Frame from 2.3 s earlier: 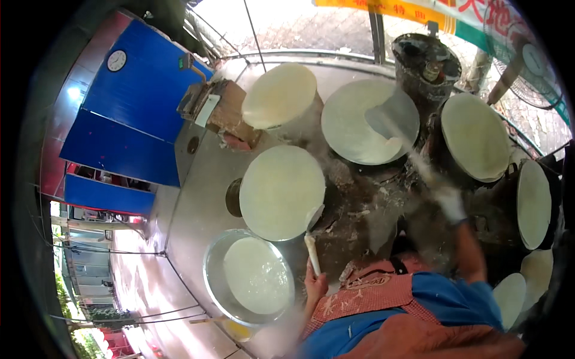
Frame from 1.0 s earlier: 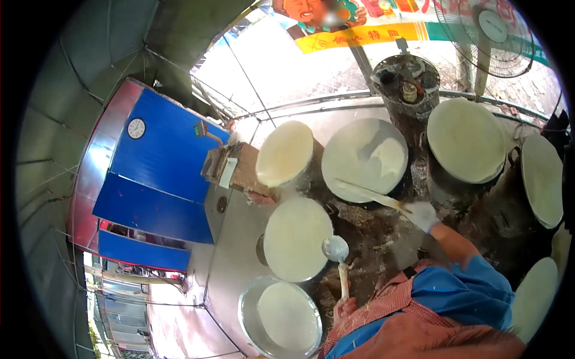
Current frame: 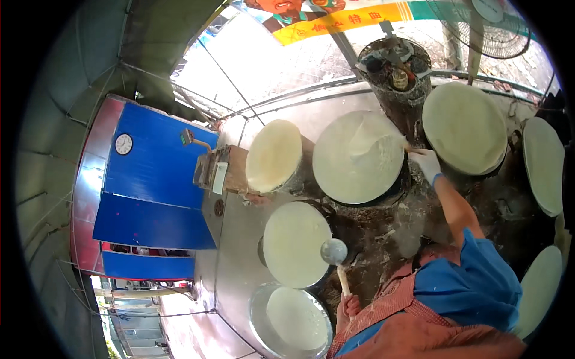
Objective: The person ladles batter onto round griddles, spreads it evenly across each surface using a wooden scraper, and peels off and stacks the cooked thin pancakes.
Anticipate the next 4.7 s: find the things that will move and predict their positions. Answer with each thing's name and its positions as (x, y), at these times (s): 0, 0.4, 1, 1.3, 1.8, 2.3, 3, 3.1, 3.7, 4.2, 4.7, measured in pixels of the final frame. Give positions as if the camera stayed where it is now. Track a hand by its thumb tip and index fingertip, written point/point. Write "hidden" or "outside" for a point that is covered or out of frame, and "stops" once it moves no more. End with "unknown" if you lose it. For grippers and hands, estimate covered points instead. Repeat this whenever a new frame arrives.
metal ladle with wooden handle: (340, 268) (335, 274) (327, 207) (346, 202) (349, 230) (414, 236) (397, 253) (379, 266) (321, 303) (320, 306) (338, 321)
long wooden scraper: (397, 144) (394, 130) (407, 142) (382, 187) (401, 184) (508, 116) (471, 69) (433, 57) (280, 91) (235, 178) (258, 206)
thin round pancake: (464, 128) (464, 128) (464, 128) (464, 128) (464, 128) (464, 128) (465, 128) (445, 126) (362, 97) (250, 127) (270, 164)
left hand: (348, 297)/(346, 305) (340, 296)/(339, 303) (338, 218)/(337, 225) (349, 215)/(353, 222) (351, 263)/(353, 250) (404, 257)/(397, 267) (386, 281)/(382, 290) (382, 284)/(378, 293) (333, 316)/(334, 324) (331, 314)/(329, 305) (352, 326)/(348, 319)
right hand: (402, 161)/(402, 163) (410, 158)/(410, 156) (425, 169)/(428, 168) (407, 209)/(411, 205) (422, 213)/(429, 203) (507, 166)/(509, 168) (481, 127)/(487, 127) (479, 118)/(485, 116) (319, 65)/(320, 61) (248, 143)/(250, 140) (276, 184)/(276, 179)

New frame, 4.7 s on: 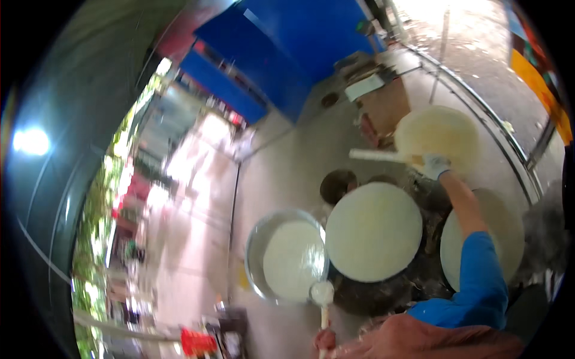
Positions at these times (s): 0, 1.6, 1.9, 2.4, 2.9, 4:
metal ladle with wooden handle: (324, 312) (210, 275) (257, 279) outside (532, 316) (487, 315)
long wooden scraper: (391, 157) (260, 266) (321, 293) outside hidden hidden
left hand: (326, 327)/(331, 321) (211, 286)/(210, 292) (261, 304)/(255, 311) (461, 358)/outside (515, 325)/(529, 317) (458, 326)/(476, 314)
right hand: (425, 164)/(429, 159) (296, 292)/(303, 288) (346, 343)/(355, 338) outside unknown

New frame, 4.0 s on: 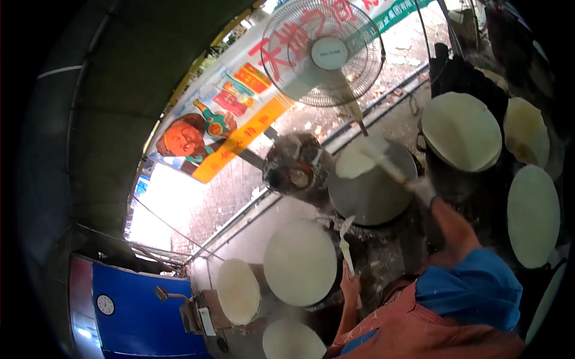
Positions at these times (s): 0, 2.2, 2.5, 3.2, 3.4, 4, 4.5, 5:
metal ladle with wooden handle: (345, 246) (358, 307) (346, 312) (338, 327) (345, 317) (373, 289) (355, 296) (338, 292)
long wooden scraper: (388, 166) (395, 200) (414, 189) (392, 206) (376, 220) (391, 148) (409, 156) (380, 174)
left hand: (358, 274)/(345, 260) (383, 327)/(366, 322) (368, 333)/(354, 324) (362, 350)/(351, 340) (362, 344)/(361, 331) (386, 314)/(384, 325) (370, 315)/(372, 311) (353, 309)/(354, 308)
right hand: (409, 185)/(408, 183) (432, 172)/(432, 171) (452, 222)/(450, 217) (415, 226)/(417, 223) (402, 225)/(405, 222) (417, 168)/(419, 167) (421, 185)/(420, 184) (417, 180)/(421, 181)

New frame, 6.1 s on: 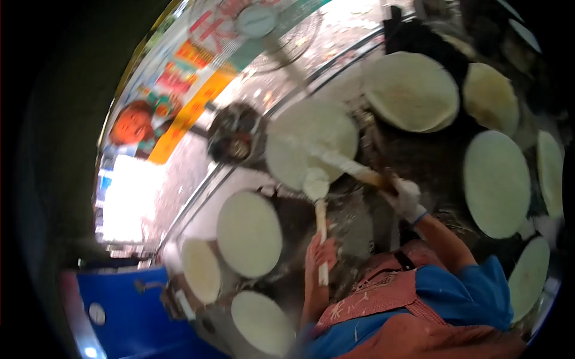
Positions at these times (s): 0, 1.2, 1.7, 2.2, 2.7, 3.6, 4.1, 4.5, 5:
metal ladle with wooden handle: (321, 214) (417, 198) (435, 213) (412, 251) (458, 307) (463, 269) (439, 303) outside outside
long wooden scraper: (340, 162) hidden hidden (531, 257) (553, 236) hidden (496, 272) (348, 314) outside
thin round pancake: (528, 278) (528, 278) (528, 278) (528, 278) (544, 285) (553, 175) (548, 167) stops
left hand: (317, 234)/(327, 222) (410, 213)/(415, 223) (426, 232)/(434, 236) (390, 259)/(401, 261) (448, 321)/(451, 327) (460, 283)/(466, 286) (428, 325)/(438, 326) outside outside

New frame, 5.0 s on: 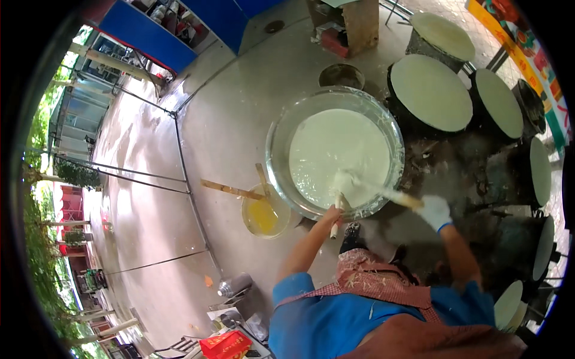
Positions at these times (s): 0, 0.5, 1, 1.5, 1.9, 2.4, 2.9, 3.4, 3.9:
metal ladle with wooden handle: (340, 199) (289, 86) (345, 117) (464, 298) outside outside (462, 327) (462, 324) (457, 303)
long wooden scraper: (386, 192) (403, 100) (399, 156) (427, 321) outside outside outside outside outside
left hand: (341, 208)/(337, 210) (286, 130)/(281, 138) (333, 126)/(327, 129) (463, 290)/(462, 291) outside outside (458, 313)/(464, 319) (455, 309)/(464, 314) (445, 301)/(456, 297)
right hand: (415, 210)/(424, 206) (443, 164)/(452, 151) (422, 209)/(425, 209) (392, 343)/(391, 342) outside outside outside outside outside

